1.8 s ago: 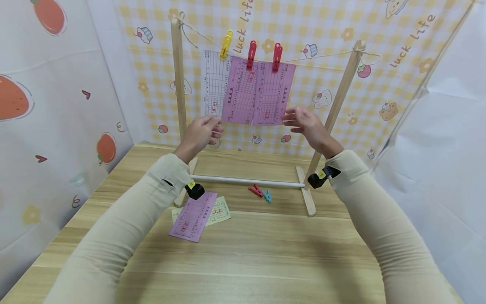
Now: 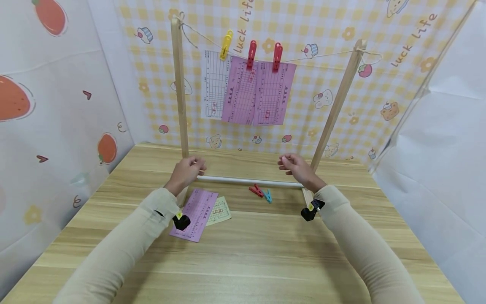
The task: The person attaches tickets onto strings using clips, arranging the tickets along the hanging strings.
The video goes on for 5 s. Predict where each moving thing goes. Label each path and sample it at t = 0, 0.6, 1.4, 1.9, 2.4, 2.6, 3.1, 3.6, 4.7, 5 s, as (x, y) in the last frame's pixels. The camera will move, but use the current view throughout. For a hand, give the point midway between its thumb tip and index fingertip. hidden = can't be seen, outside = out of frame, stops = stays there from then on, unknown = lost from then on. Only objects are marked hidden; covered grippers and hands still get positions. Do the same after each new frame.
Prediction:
left hand: (201, 161) (201, 173) (204, 189) (203, 198) (205, 208) (206, 209) (203, 209) (206, 204) stops
right hand: (279, 158) (275, 169) (271, 184) (270, 189) (269, 190) (267, 191) (266, 195) stops

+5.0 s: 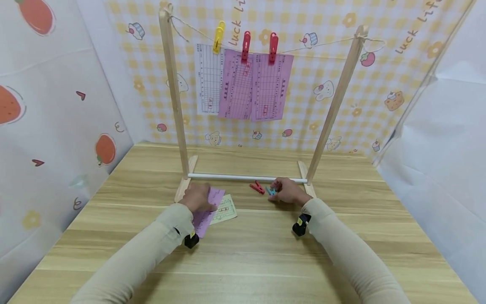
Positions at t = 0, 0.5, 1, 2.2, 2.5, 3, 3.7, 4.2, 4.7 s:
pink paper ticket: (203, 215) (204, 214) (205, 211) (208, 206) (208, 203) (211, 198) (217, 190) (223, 184) (228, 180)
light blue clothespin: (271, 192) (272, 192) (273, 191) (275, 186) (277, 184) (280, 181) (281, 179) (283, 175) (285, 175)
left hand: (209, 202) (210, 198) (210, 196) (205, 187) (206, 185) (212, 181) (218, 175) (224, 171) (229, 168)
right hand: (268, 194) (269, 194) (271, 193) (275, 189) (277, 188) (280, 185) (280, 182) (283, 179) (283, 177)

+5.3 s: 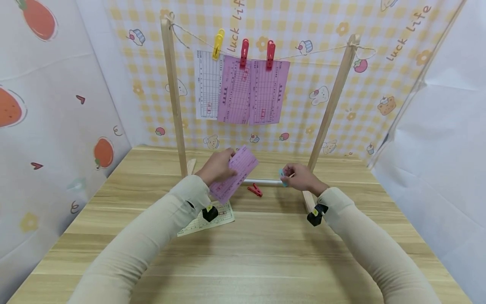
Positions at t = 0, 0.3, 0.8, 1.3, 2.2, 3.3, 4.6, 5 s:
pink paper ticket: (232, 177) (236, 174) (243, 170) (248, 165) (256, 152) (272, 127) (286, 106) (291, 100)
light blue clothespin: (283, 177) (282, 175) (282, 173) (282, 172) (284, 169) (288, 155) (305, 128) (311, 110)
left hand: (233, 168) (237, 165) (243, 160) (248, 155) (258, 141) (272, 121) (283, 100) (287, 92)
right hand: (280, 178) (280, 178) (280, 176) (280, 175) (281, 171) (285, 155) (302, 121) (308, 98)

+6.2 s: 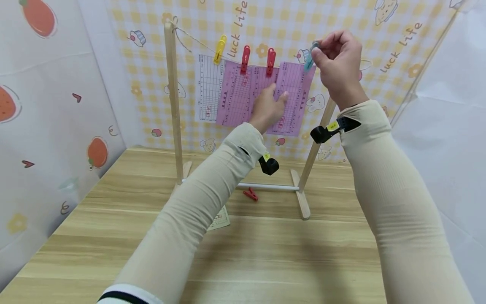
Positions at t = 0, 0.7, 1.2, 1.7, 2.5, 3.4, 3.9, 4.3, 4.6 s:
light blue clothespin: (311, 57) (302, 56) (299, 59) (296, 64) stops
left hand: (279, 85) (276, 84) (275, 84) (277, 86) (273, 88) (269, 98) (253, 108) (237, 125) (227, 137)
right hand: (316, 45) (315, 43) (309, 48) (306, 54) (297, 53) (307, 56) (301, 78) (289, 101) (283, 114)

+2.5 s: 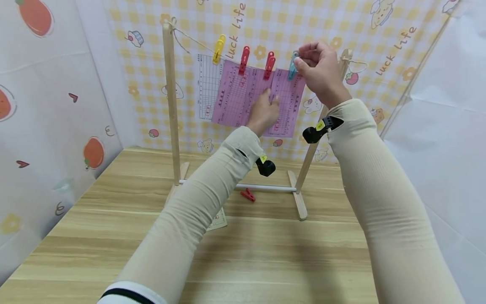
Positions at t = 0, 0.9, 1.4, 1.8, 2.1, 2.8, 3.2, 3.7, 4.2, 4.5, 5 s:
pale yellow paper ticket: (218, 220) (218, 220) (218, 220) (218, 220) (218, 220) (218, 220) (218, 220) (218, 220) (206, 214) stops
left hand: (271, 88) (267, 98) (251, 108) (235, 125) (225, 137) (216, 166) (212, 183) (207, 197) (202, 213) (200, 219) (201, 221)
right hand: (296, 53) (306, 56) (300, 78) (288, 101) (281, 114) (273, 140) (262, 159) (254, 178) (248, 192) (246, 196) (247, 198)

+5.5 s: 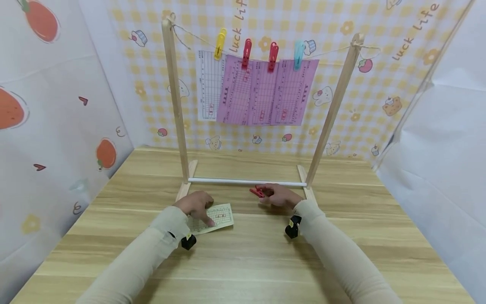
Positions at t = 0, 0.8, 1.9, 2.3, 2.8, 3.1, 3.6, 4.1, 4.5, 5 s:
pale yellow paper ticket: (210, 219) (212, 218) (214, 215) (215, 213) (220, 208) (225, 203) (235, 189) (245, 175) (255, 166) (267, 150)
red clothespin: (258, 192) (261, 196) (263, 196) (264, 196) (266, 195) (267, 193) (273, 191) (275, 191) (279, 186) (283, 179)
left hand: (209, 220) (209, 219) (209, 212) (214, 203) (223, 196) (224, 190) (235, 178) (245, 165) (256, 153) (266, 141)
right hand: (255, 196) (259, 201) (260, 201) (261, 202) (261, 199) (262, 198) (266, 195) (270, 192) (274, 187) (279, 179)

